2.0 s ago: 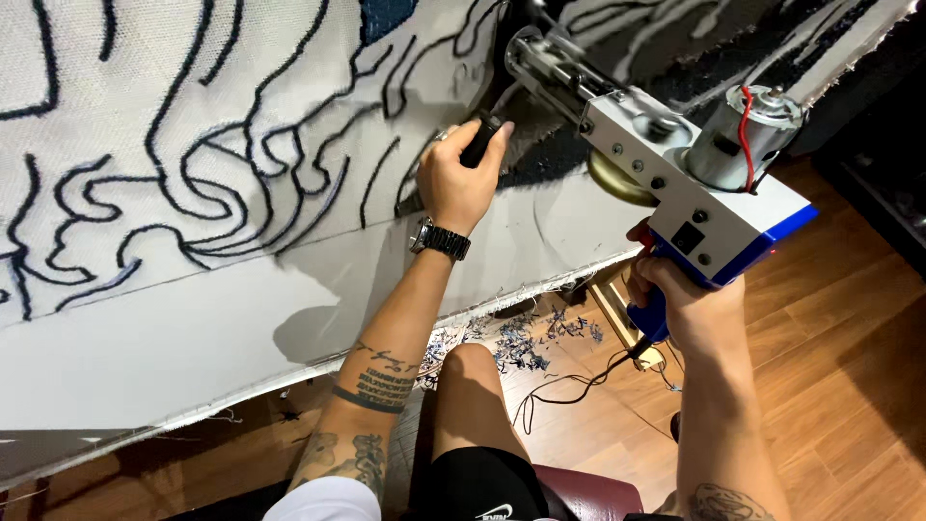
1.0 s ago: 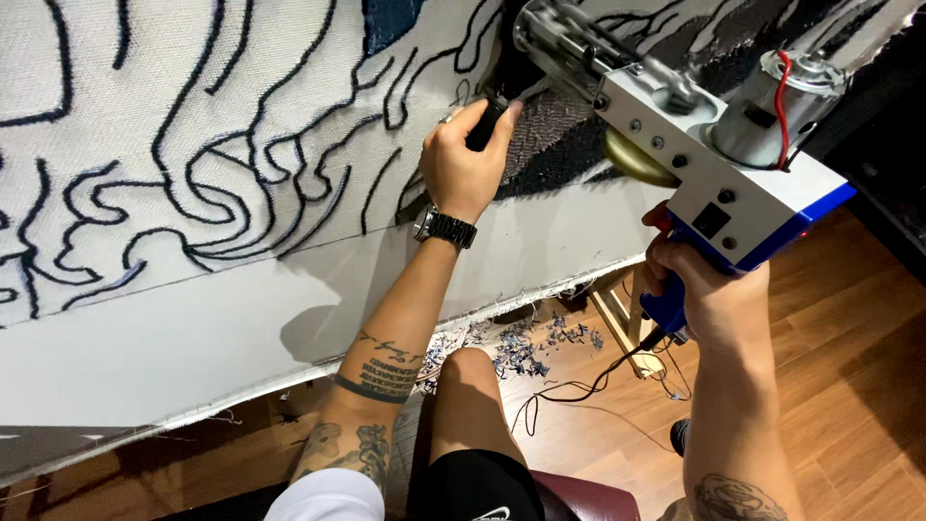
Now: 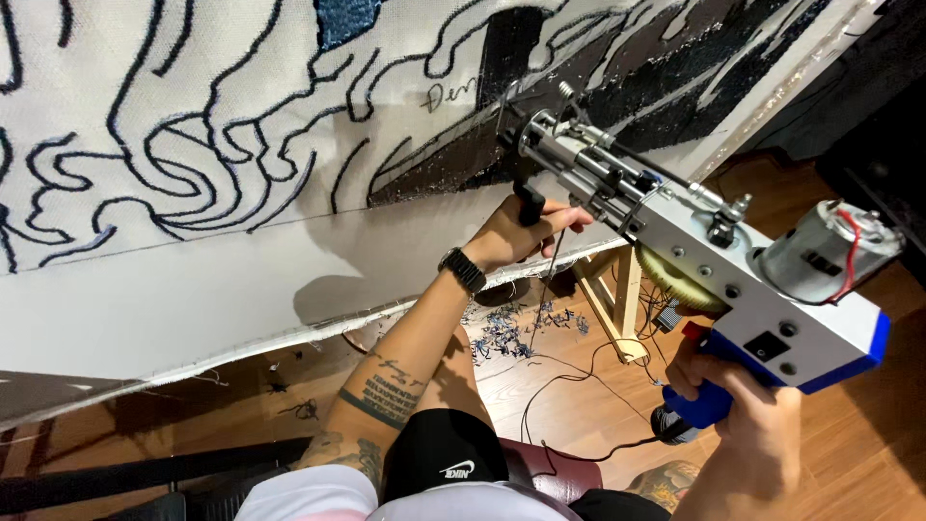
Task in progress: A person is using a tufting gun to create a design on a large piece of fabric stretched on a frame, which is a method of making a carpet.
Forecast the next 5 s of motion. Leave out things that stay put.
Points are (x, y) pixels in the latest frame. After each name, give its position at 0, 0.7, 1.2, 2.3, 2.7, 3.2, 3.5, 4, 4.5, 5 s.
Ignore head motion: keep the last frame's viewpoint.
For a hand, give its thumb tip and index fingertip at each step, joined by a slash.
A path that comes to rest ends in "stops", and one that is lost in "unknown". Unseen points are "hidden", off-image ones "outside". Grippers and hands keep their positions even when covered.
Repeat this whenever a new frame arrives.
white and blue tufting gun: (706, 258) (673, 255) (636, 263) (598, 233) (567, 207) (573, 206) (567, 202) (573, 187) (582, 169) (594, 156)
left hand: (577, 213)/(591, 224) (555, 227)/(563, 217) (539, 221)/(536, 218) (513, 198)/(509, 199) (455, 181)/(452, 177) (452, 177)/(436, 170) (452, 174)/(437, 168) (449, 162)/(435, 158) (453, 151)/(436, 144) (455, 139)/(440, 131)
right hand: (699, 356)/(711, 311) (673, 351)/(680, 325) (622, 349)/(624, 327) (591, 320)/(593, 297) (557, 278)/(556, 266) (550, 279)/(548, 272) (552, 280)/(544, 284) (556, 263)/(545, 264) (566, 260)/(557, 245) (575, 250)/(571, 240)

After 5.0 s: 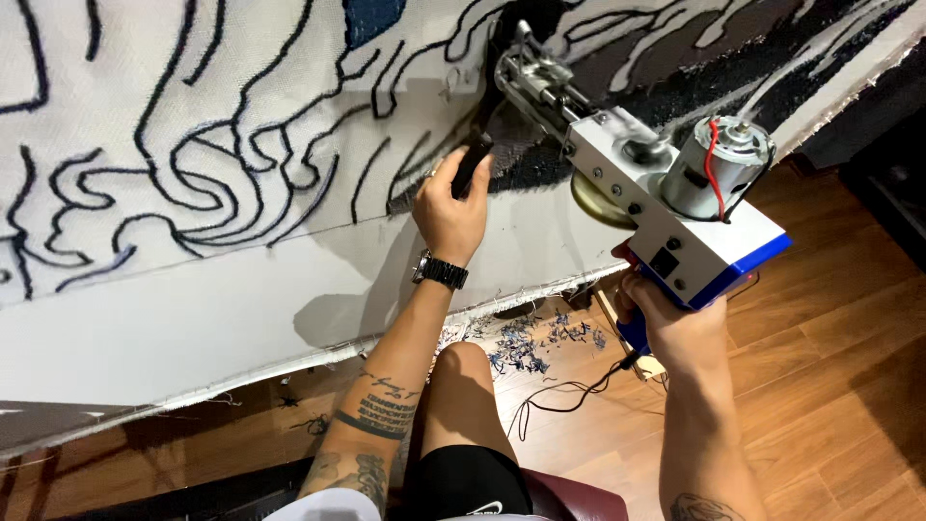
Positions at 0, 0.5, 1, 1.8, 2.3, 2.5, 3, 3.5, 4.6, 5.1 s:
white and blue tufting gun: (642, 179) (660, 163) (686, 148) (807, 237) (816, 274) (809, 278) (759, 277) (700, 301) (665, 269) (617, 249)
left hand: (490, 160)/(473, 151) (495, 143)/(477, 135) (501, 126)/(487, 118) (645, 197)/(659, 198) (647, 251)/(643, 251) (639, 259)/(634, 258) (610, 259)/(614, 236) (577, 242)/(530, 273) (559, 228)/(517, 247) (533, 218)/(505, 224)
right hand: (622, 279)/(618, 269) (636, 266)/(633, 250) (654, 255)/(649, 236) (806, 358)/(786, 316) (818, 397)/(794, 362) (812, 400)/(804, 377) (770, 394)/(762, 364) (692, 395)/(689, 366) (661, 373)/(655, 341) (597, 345)/(597, 371)

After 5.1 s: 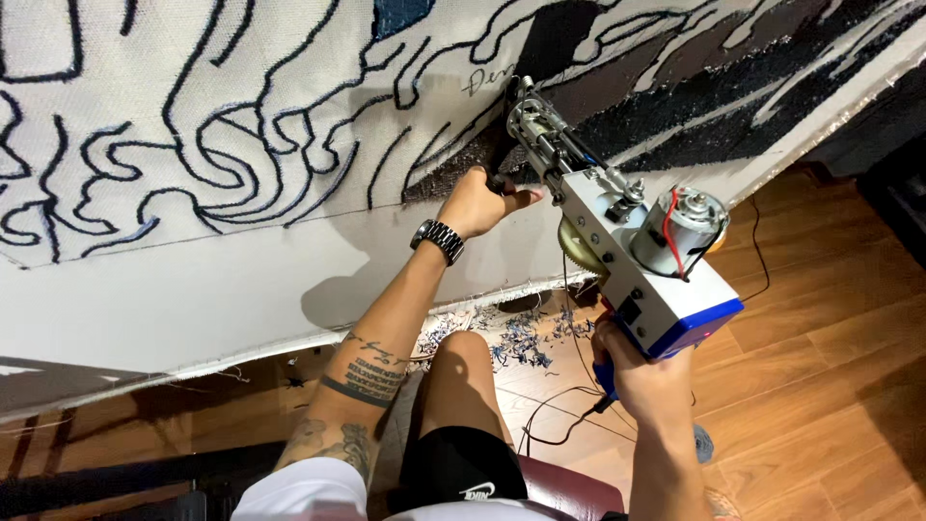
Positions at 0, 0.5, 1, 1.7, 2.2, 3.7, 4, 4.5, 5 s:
white and blue tufting gun: (619, 234) (605, 229) (605, 215) (619, 195) (631, 179) (695, 165) (738, 214) (752, 274) (726, 272)
left hand: (539, 203)/(511, 208) (510, 174)/(481, 191) (499, 166)/(480, 192) (513, 150)/(483, 176) (504, 140)/(479, 158) (571, 138)/(569, 128) (604, 177)/(620, 181) (617, 233)/(631, 237) (598, 247)/(608, 252)
right hand: (595, 325)/(593, 350) (573, 286)/(572, 328) (584, 294)/(579, 316) (593, 280)/(586, 275) (604, 274)/(596, 257) (651, 267)/(654, 227) (710, 325)/(714, 287) (739, 378)/(750, 358) (720, 377)/(727, 363)

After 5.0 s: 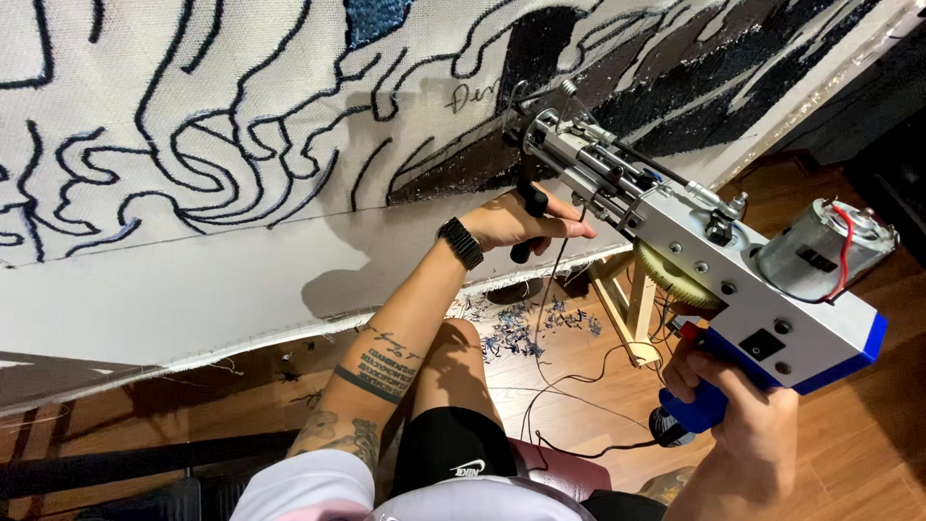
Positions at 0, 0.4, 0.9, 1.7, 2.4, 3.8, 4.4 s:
white and blue tufting gun: (703, 252) (688, 258) (619, 292) (568, 284) (547, 257) (571, 239) (572, 234)
left hand: (581, 230)/(592, 235) (575, 243)/(588, 233) (547, 230)/(541, 237) (494, 231)/(505, 216) (470, 186)/(453, 195) (458, 163)/(433, 149) (457, 163)/(436, 150)
right hand: (697, 354)/(704, 340) (683, 360)/(696, 337) (610, 376)/(601, 355) (557, 378)/(560, 363) (533, 336)/(542, 327) (534, 309)/(536, 342) (541, 308)/(537, 342)

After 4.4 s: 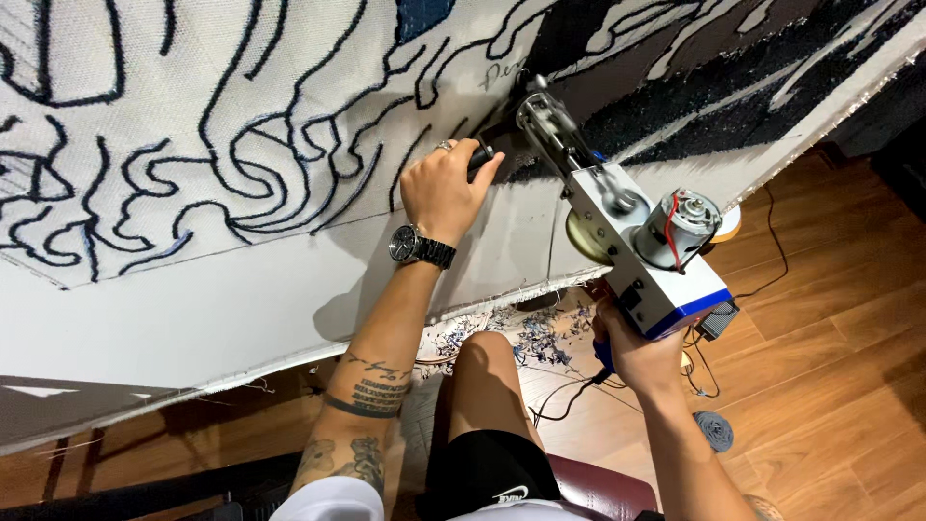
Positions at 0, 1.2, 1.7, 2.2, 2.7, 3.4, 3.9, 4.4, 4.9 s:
white and blue tufting gun: (622, 226) (642, 191) (653, 164) (669, 150) (677, 150) (777, 236) (751, 279) (725, 270) (759, 274)
left hand: (498, 162)/(476, 151) (507, 131)/(479, 120) (514, 111)/(483, 102) (520, 97)/(488, 86) (522, 104)/(497, 106) (633, 201)/(653, 206) (617, 253)/(629, 261) (606, 238)/(616, 248) (540, 189)/(549, 169)
right hand: (594, 302)/(593, 336) (619, 278)/(611, 284) (635, 263)/(624, 251) (647, 250)/(634, 241) (649, 252)/(665, 251) (759, 346)/(767, 331) (749, 374)/(752, 368) (721, 366)/(716, 332) (748, 369)/(754, 342)

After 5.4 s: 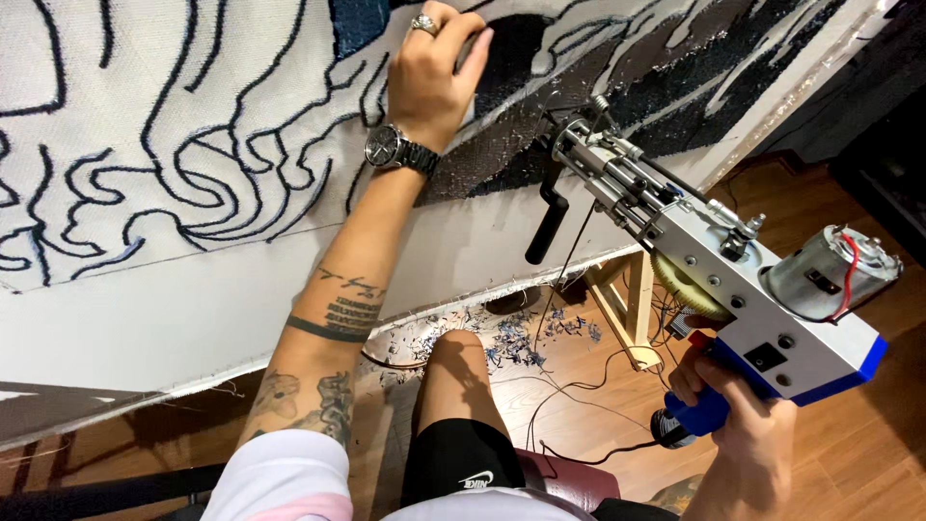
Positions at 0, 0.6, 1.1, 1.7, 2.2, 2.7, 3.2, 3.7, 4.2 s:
white and blue tufting gun: (719, 269) (712, 264) (700, 269) (680, 276) (646, 278) (631, 266) (628, 265) (590, 224) (569, 220)
left hand: (488, 33)/(480, 32) (483, 58)/(476, 58) (557, 255)/(570, 224) (566, 239)/(576, 245) (556, 243)/(556, 235) (552, 239)/(550, 232) (554, 236)/(551, 232) (523, 200)/(511, 192) (461, 185)/(444, 173)
right hand: (703, 359)/(706, 337) (703, 357)/(710, 332) (691, 361)/(690, 337) (675, 367)/(675, 345) (637, 359)/(633, 324) (622, 346)/(627, 321) (621, 343)/(624, 321) (570, 303)/(574, 337) (543, 295)/(547, 290)

